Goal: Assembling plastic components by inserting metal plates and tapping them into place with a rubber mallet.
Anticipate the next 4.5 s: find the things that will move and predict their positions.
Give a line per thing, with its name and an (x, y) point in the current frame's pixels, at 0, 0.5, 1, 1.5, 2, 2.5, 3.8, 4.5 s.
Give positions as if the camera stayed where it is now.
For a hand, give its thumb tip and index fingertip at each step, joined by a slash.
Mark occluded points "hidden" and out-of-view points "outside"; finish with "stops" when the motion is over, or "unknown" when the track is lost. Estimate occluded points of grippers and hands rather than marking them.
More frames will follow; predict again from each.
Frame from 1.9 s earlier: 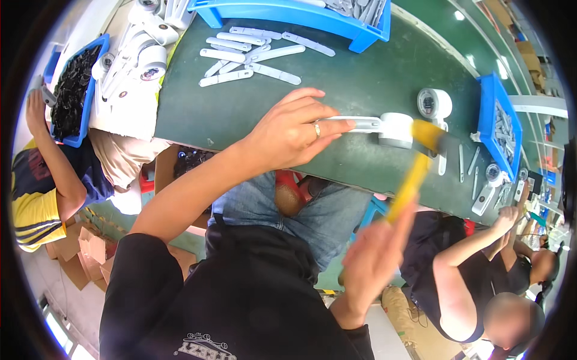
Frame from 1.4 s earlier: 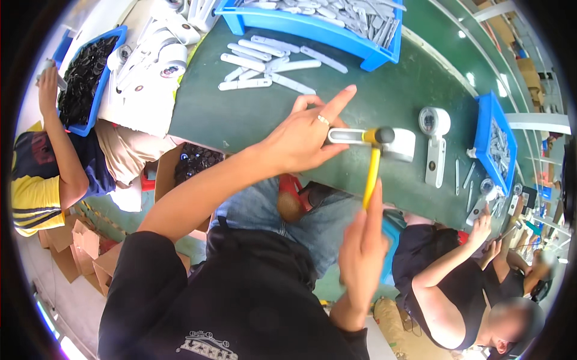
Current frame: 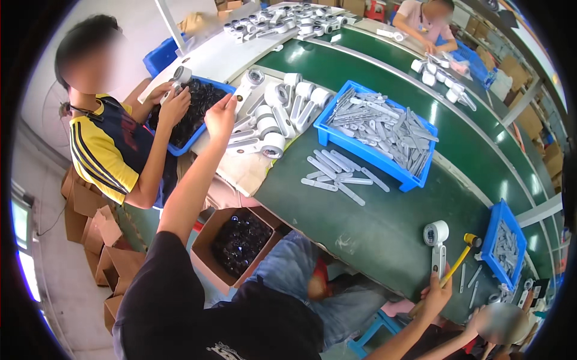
yellow rubber mallet: (455, 265) (440, 264) (423, 259) (425, 262) (420, 283) (437, 276) (417, 263) (420, 280)
white handheld fan: (245, 90) (226, 113) (224, 125) stops
white handheld fan: (438, 252) (412, 250) (384, 250) (381, 244) (384, 244) (388, 246) (382, 248) (390, 248)
gray metal plate: (375, 179) (375, 179) (375, 179) (383, 185) (396, 222) (406, 263) (391, 257) (396, 257)
left hand: (236, 99)/(231, 97) (252, 101)/(247, 95) (375, 250)/(391, 230) (372, 187)/(379, 180) (385, 280)/(394, 271) (379, 253)/(384, 240) (381, 253)/(389, 247) (381, 253)/(394, 259)
right hand: (436, 274)/(446, 264) (423, 270)/(422, 260) (416, 260)/(404, 261) (415, 264)/(407, 262) (396, 286)/(397, 278) (416, 278)/(414, 275) (398, 266)/(395, 262) (405, 289)/(416, 277)

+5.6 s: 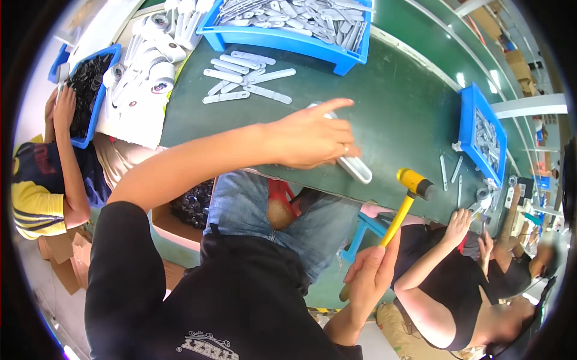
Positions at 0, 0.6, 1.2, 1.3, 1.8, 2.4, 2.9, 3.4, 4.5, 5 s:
yellow rubber mallet: (396, 223) (375, 191) (395, 186) (368, 175) (388, 188) (395, 185) (366, 170) (390, 182) (396, 201) (346, 183)
white handheld fan: (344, 155) (356, 132) (356, 132) (354, 132) (355, 133) (356, 132) (356, 133) (354, 133) (354, 132) (363, 137)
gray metal plate: (355, 166) (342, 132) (341, 132) (340, 132) (340, 133) (340, 132) (341, 132) (339, 133) (334, 132) (324, 137)
left hand: (334, 159)/(348, 155) (319, 152)/(332, 134) (320, 145)/(333, 136) (320, 147)/(333, 137) (319, 146)/(331, 136) (317, 147)/(331, 136) (318, 146)/(332, 136) (317, 146)/(330, 136) (318, 147)/(329, 118) (318, 146)/(320, 104)
right hand: (378, 245)/(391, 221) (368, 223)/(382, 194) (369, 218)/(392, 190) (360, 206)/(379, 180) (366, 221)/(387, 192) (366, 221)/(389, 192) (355, 209)/(377, 182) (369, 222)/(393, 194) (366, 238)/(391, 208) (337, 219)/(357, 186)

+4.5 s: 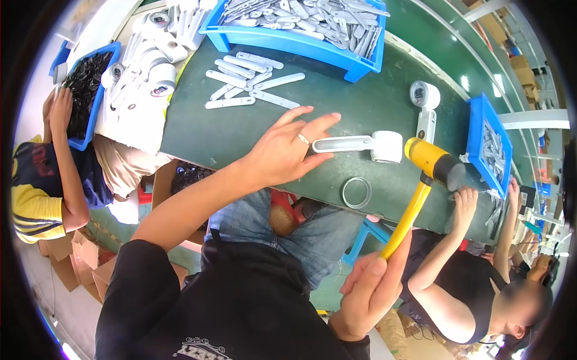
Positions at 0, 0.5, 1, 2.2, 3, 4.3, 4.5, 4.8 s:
yellow rubber mallet: (406, 220) (354, 199) (396, 196) (425, 177) (405, 156) (388, 145) stops
white handheld fan: (364, 144) (372, 150) (368, 145) (359, 133) (349, 142) (336, 159) (344, 160) (345, 160)
gray metal plate: (343, 143) (332, 148) (348, 143) (339, 123) (330, 143) (323, 184) (323, 191) (324, 200)
left hand: (325, 158)/(338, 129) (325, 156)/(330, 113) (327, 157)/(340, 146) (319, 142)/(326, 130) (306, 152)/(319, 143) (312, 151)/(329, 131) (320, 160)/(333, 146) (328, 165)/(330, 147)
right hand: (373, 255)/(399, 224) (343, 234)/(364, 200) (378, 231)/(398, 203) (414, 196)/(421, 176) (390, 182)/(401, 162) (336, 190)/(357, 174) (332, 189)/(354, 178) (332, 188)/(355, 181)

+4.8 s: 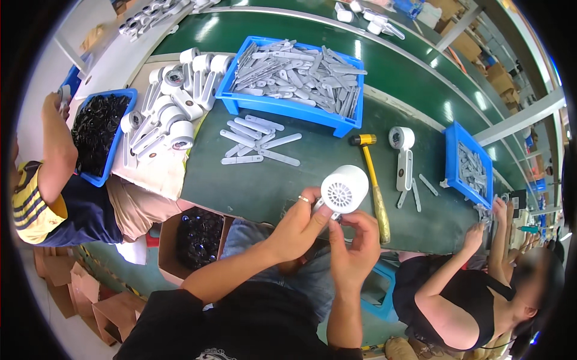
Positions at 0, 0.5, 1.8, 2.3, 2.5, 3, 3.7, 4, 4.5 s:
white handheld fan: (337, 202) (330, 189) (294, 176) (293, 183) (306, 196) (305, 193) (304, 191) (303, 191) (295, 202)
gray metal plate: (324, 235) (326, 247) hidden hidden hidden hidden hidden hidden hidden
gray plastic ring: (349, 227) (349, 227) (349, 227) (349, 227) (349, 227) (360, 228) (376, 229) (362, 226) (348, 215)
left hand: (325, 207)/(325, 193) (317, 182)/(325, 186) (291, 170)/(311, 174) (292, 181)/(303, 177) (305, 192)/(317, 188) (306, 220)/(318, 196) (309, 219)/(302, 176) (291, 186)/(273, 151) (282, 205)/(268, 161)
right hand: (329, 225)/(347, 217) (329, 226)/(346, 209) (344, 260)/(344, 255) (342, 262)/(350, 255) (320, 250)/(350, 227) (333, 215)/(343, 196) (396, 236)/(377, 228) (364, 238)/(369, 217) (336, 228)/(379, 203)

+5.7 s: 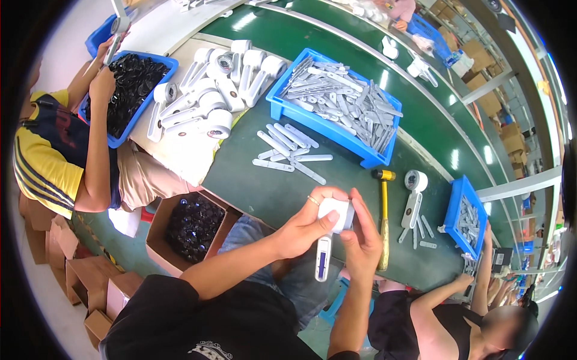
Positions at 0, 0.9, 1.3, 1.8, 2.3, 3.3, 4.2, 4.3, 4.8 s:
yellow rubber mallet: (385, 218) (385, 218) (385, 218) (385, 218) (385, 218) (385, 216) (393, 260) (390, 246) (373, 230)
white handheld fan: (328, 230) (277, 218) (237, 260) (287, 215) (331, 217) (332, 217) (336, 221) (328, 217) (330, 219)
gray metal plate: hidden hidden hidden hidden hidden (340, 243) (349, 245) (350, 230) (339, 226)
gray plastic ring: (348, 216) (340, 190) (199, 155) stops
left hand: (335, 215)/(342, 193) (286, 190)/(289, 182) (259, 255)/(263, 238) (279, 186)/(281, 177) (317, 203)/(312, 183) (330, 247)/(332, 239) (331, 244)/(339, 218) (326, 229)/(338, 204) (326, 226)/(337, 210)
right hand: (334, 232)/(349, 200) (330, 200)/(343, 172) (202, 167)/(189, 138) (293, 259)/(313, 231) (351, 240)/(361, 228) (372, 245)/(385, 235) (361, 255)/(358, 249) (363, 243)/(359, 237) (351, 236)/(349, 228)

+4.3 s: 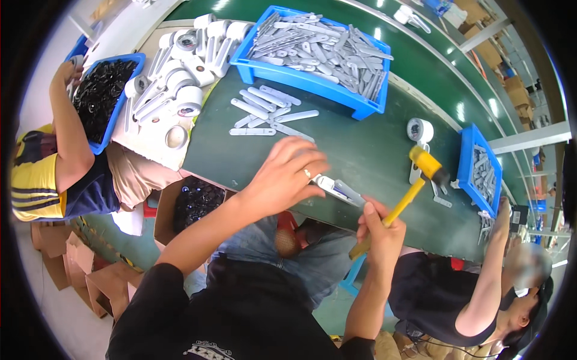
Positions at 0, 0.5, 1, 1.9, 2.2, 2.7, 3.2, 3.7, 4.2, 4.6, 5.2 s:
yellow rubber mallet: (398, 207) (376, 190) (371, 186) (376, 193) (376, 196) (384, 250) (381, 245) (359, 236) (357, 228) (396, 215) (405, 194)
white handheld fan: (320, 181) (323, 182) (325, 184) (325, 184) (331, 181) (334, 184) (333, 186) (327, 180) (326, 179) (324, 179) (165, 42)
gray metal plate: (350, 193) (335, 190) (337, 193) (338, 191) (346, 191) (347, 192) (347, 193) (340, 189) (336, 186) (338, 186) hidden
left hand: (320, 195)/(328, 164) (320, 192)/(329, 172) (321, 194)/(324, 181) (323, 194)/(340, 196) (325, 191)/(342, 194) (328, 191)/(346, 192) (328, 193)/(352, 182) (319, 187)/(352, 136) (325, 186)/(353, 133) (321, 187)/(341, 163) (166, 43)/(157, 41)
right hand: (365, 206)/(361, 199) (351, 199)/(348, 190) (350, 198)/(348, 193) (349, 196)/(344, 191) (357, 203)/(355, 194) (372, 264)/(378, 243) (360, 268)/(375, 244) (343, 255)/(358, 229) (352, 261)/(368, 239) (376, 234)/(391, 215) (388, 201)/(393, 188)

